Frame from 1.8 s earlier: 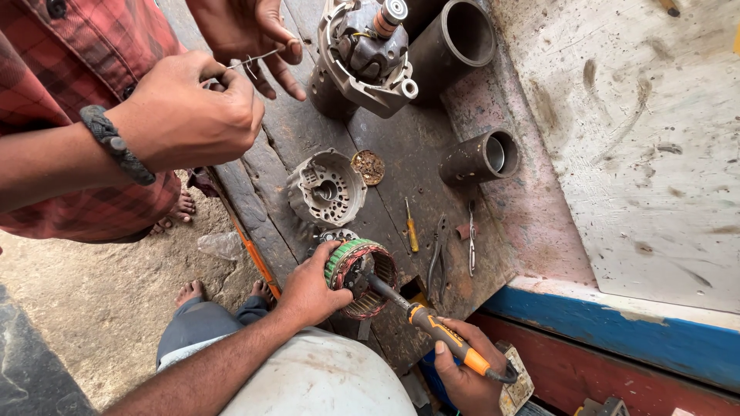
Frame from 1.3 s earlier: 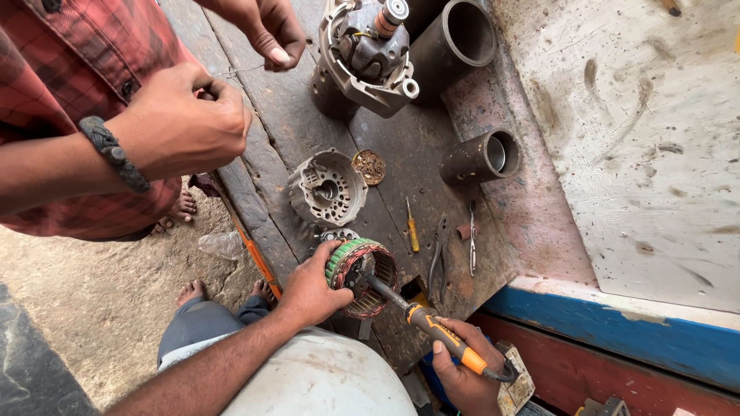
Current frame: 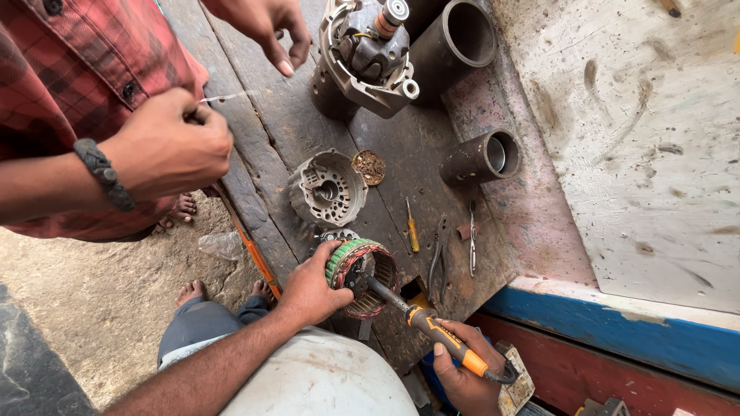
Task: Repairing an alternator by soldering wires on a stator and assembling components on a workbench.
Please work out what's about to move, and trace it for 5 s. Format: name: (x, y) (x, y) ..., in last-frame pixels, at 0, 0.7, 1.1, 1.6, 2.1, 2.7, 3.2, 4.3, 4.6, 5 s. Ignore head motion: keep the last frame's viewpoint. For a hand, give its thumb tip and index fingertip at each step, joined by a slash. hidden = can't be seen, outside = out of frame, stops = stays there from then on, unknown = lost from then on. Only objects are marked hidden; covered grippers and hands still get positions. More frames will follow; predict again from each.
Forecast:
right hand: (439, 344)/(445, 322) (439, 342)/(445, 321) (437, 342)/(443, 321) (439, 340)/(445, 319) (440, 337)/(445, 315) (442, 334)/(448, 315) (446, 335)/(452, 315) (429, 357)/(439, 337) stops

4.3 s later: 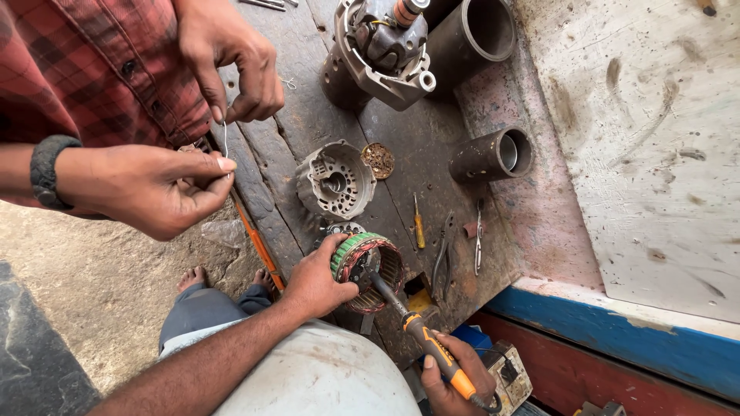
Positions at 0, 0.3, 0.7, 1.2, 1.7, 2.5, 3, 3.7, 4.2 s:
orange and grey soldering iron: (415, 326) (413, 327) (413, 327) (414, 327) (414, 326) (492, 370) (515, 372) (518, 362) (476, 345)
green stator with copper windings: (368, 272) (368, 272) (368, 272) (369, 272) (368, 272) (363, 283) (372, 286) (351, 279) (374, 294)
left hand: (351, 289)/(343, 235) (351, 289)/(343, 235) (351, 289)/(343, 235) (352, 289)/(343, 235) (351, 290)/(343, 236) (346, 298)/(341, 243) (334, 286)/(360, 246) (308, 277)/(327, 276) (344, 261)/(353, 269)
right hand: (430, 357)/(441, 338) (429, 361)/(438, 340) (428, 361)/(438, 340) (429, 362)/(440, 341) (431, 363)/(441, 341) outside/(530, 400) outside/(548, 401) (554, 409)/(548, 386) (511, 375)/(495, 359)

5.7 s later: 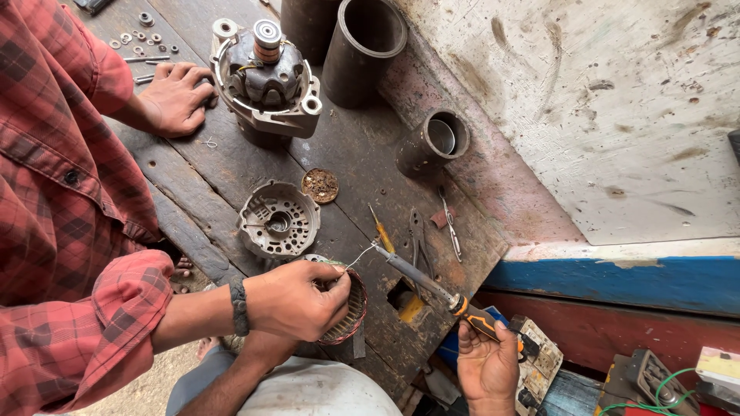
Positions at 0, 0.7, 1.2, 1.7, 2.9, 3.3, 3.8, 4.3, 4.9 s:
orange and grey soldering iron: (461, 306) (461, 306) (463, 306) (445, 305) (411, 292) (415, 289) (470, 314) (451, 314) (420, 307)
green stator with copper windings: (340, 303) (343, 310) (343, 311) (344, 322) (329, 318) (328, 316) (331, 300) (330, 292) (333, 292)
left hand: (310, 303)/(329, 280) (320, 305)/(336, 280) (328, 314)/(339, 284) (307, 268)/(328, 267) (313, 334)/(295, 288) (311, 332)/(292, 286) (314, 319)/(298, 273) (318, 310)/(299, 264) (322, 315)/(302, 266)
right hand: (499, 322)/(482, 315) (499, 322)/(482, 315) (501, 323)/(485, 315) (479, 320)/(467, 311) (443, 298)/(433, 291) (448, 298)/(438, 290) (515, 327)/(498, 313) (494, 328)/(488, 310) (450, 324)/(452, 303)

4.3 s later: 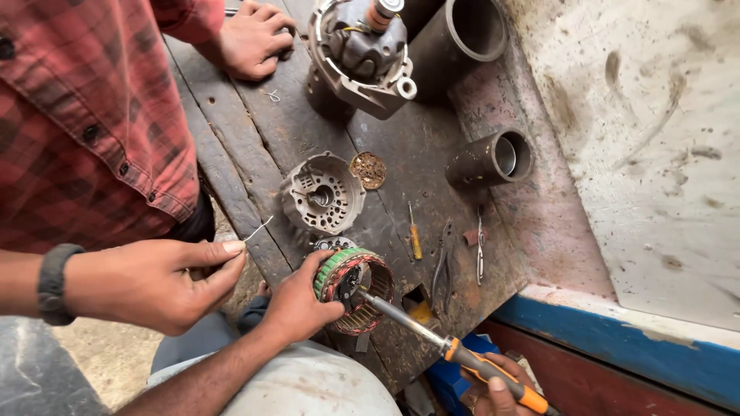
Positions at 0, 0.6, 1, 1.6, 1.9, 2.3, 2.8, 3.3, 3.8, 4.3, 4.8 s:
orange and grey soldering iron: (454, 350) (431, 334) (431, 333) (429, 336) stops
right hand: (499, 378)/(493, 357) (462, 360)/(466, 339) (461, 358)/(466, 338) (457, 363)/(462, 343) (456, 362)/(463, 342) (453, 362)/(461, 344) stops

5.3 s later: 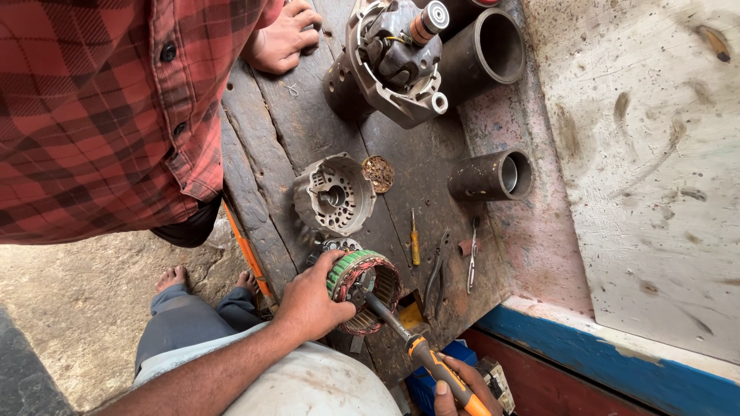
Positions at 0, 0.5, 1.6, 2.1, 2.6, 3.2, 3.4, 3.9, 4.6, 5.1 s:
orange and grey soldering iron: (419, 348) (419, 347) (420, 346) (420, 346) (435, 356) (441, 372) (443, 372) (452, 376) (458, 376) (477, 356)
right hand: (443, 375)/(449, 359) (443, 375)/(451, 358) (443, 375)/(451, 358) (443, 375)/(451, 358) (463, 386)/(465, 371) (470, 411)/(473, 394) (472, 415)/(476, 397) outside/(487, 403) outside/(491, 404) (509, 397)/(503, 374)

